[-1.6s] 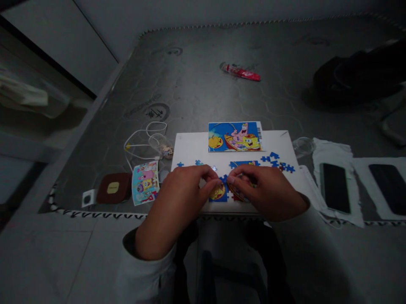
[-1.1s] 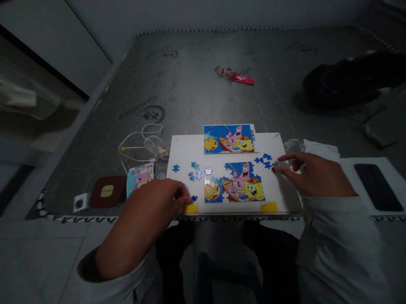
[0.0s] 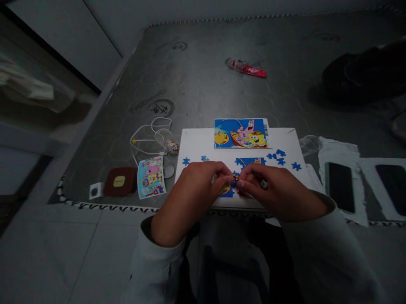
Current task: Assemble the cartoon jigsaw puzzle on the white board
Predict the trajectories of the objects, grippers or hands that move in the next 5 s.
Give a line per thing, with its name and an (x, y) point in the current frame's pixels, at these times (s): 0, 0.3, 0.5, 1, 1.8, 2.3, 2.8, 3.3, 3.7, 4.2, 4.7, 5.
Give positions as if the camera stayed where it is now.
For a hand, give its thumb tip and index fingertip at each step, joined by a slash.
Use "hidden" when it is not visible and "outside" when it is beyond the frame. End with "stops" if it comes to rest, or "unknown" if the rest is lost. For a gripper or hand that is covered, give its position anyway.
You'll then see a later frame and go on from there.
left hand: (230, 177)/(231, 179) (235, 186)/(230, 191) (235, 186)/(228, 191) (236, 189)/(227, 191) (216, 178)/(210, 180) (198, 174)/(193, 177) (194, 173)/(190, 176) (218, 165)/(218, 161) (218, 170)/(217, 167) (220, 165)/(221, 162) (219, 162)/(219, 163) (217, 163)/(217, 164)
right hand: (237, 184)/(239, 186) (242, 190)/(241, 188) (243, 190)/(244, 189) (242, 188)/(246, 190) (244, 183)/(243, 185) (245, 182)/(252, 179) (244, 182)/(252, 184) (237, 184)/(244, 184) (237, 184)/(243, 185) (241, 180)/(246, 181) (240, 177)/(245, 179) (239, 177)/(244, 179)

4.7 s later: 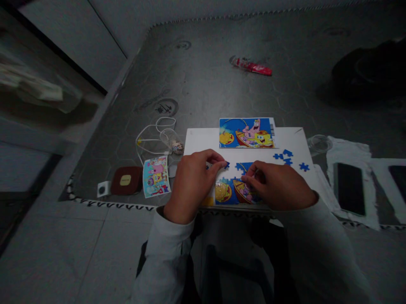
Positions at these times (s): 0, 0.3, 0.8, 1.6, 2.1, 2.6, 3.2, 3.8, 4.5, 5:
left hand: (225, 162)/(224, 163) (222, 163)/(223, 164) (205, 158)/(203, 158) (206, 174)/(202, 167) (204, 174)/(202, 168) (189, 166)/(187, 164) (190, 164)/(189, 161) (191, 166)/(192, 162) (189, 161)/(190, 160) (187, 161)/(188, 161)

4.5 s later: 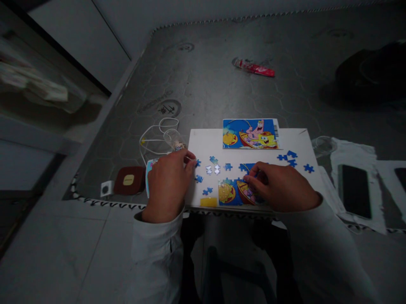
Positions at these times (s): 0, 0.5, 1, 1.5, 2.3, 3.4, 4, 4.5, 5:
blue knobbed puzzle piece: (197, 163) (198, 163) (198, 163) (198, 164) (200, 167) (200, 166) (203, 162) stops
left hand: (193, 162)/(193, 161) (190, 162)/(192, 162) (195, 165)/(193, 162) (196, 167)/(195, 163) (195, 169)/(199, 164) (195, 169)/(198, 163) (195, 167)/(199, 161) (200, 163)/(201, 157) (201, 164)/(203, 160)

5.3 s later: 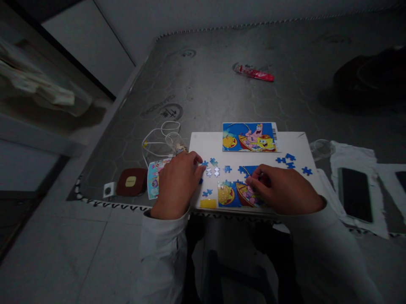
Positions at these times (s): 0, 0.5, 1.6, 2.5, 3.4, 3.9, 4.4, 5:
left hand: (201, 167)/(199, 164) (203, 169)/(202, 166) (202, 168)/(200, 164) (204, 169)/(203, 165) (207, 166)/(212, 159) (212, 168)/(211, 160) (211, 166)/(210, 161) (208, 166)/(209, 158)

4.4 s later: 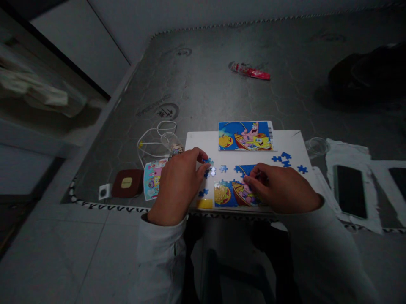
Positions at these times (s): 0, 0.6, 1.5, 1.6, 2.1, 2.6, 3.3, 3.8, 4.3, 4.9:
left hand: (206, 166)/(205, 161) (203, 166)/(205, 158) (203, 169)/(205, 159) (202, 169)/(204, 160) (210, 165)/(205, 158) (206, 163)/(206, 161) (205, 166)/(206, 163) (204, 163)/(212, 154) (215, 163)/(215, 152) (216, 168)/(210, 160)

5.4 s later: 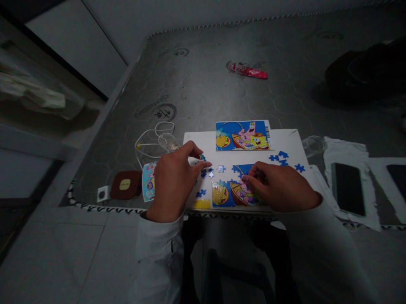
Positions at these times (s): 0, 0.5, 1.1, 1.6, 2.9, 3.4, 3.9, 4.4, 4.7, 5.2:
left hand: (206, 164)/(200, 156) (202, 161)/(195, 157) (203, 160)/(200, 152) (202, 154)/(201, 150) (199, 150)/(200, 149) (198, 148)/(198, 151) (196, 149)/(198, 150) (198, 151)/(200, 150) (200, 154)/(202, 149) (208, 161)/(207, 157)

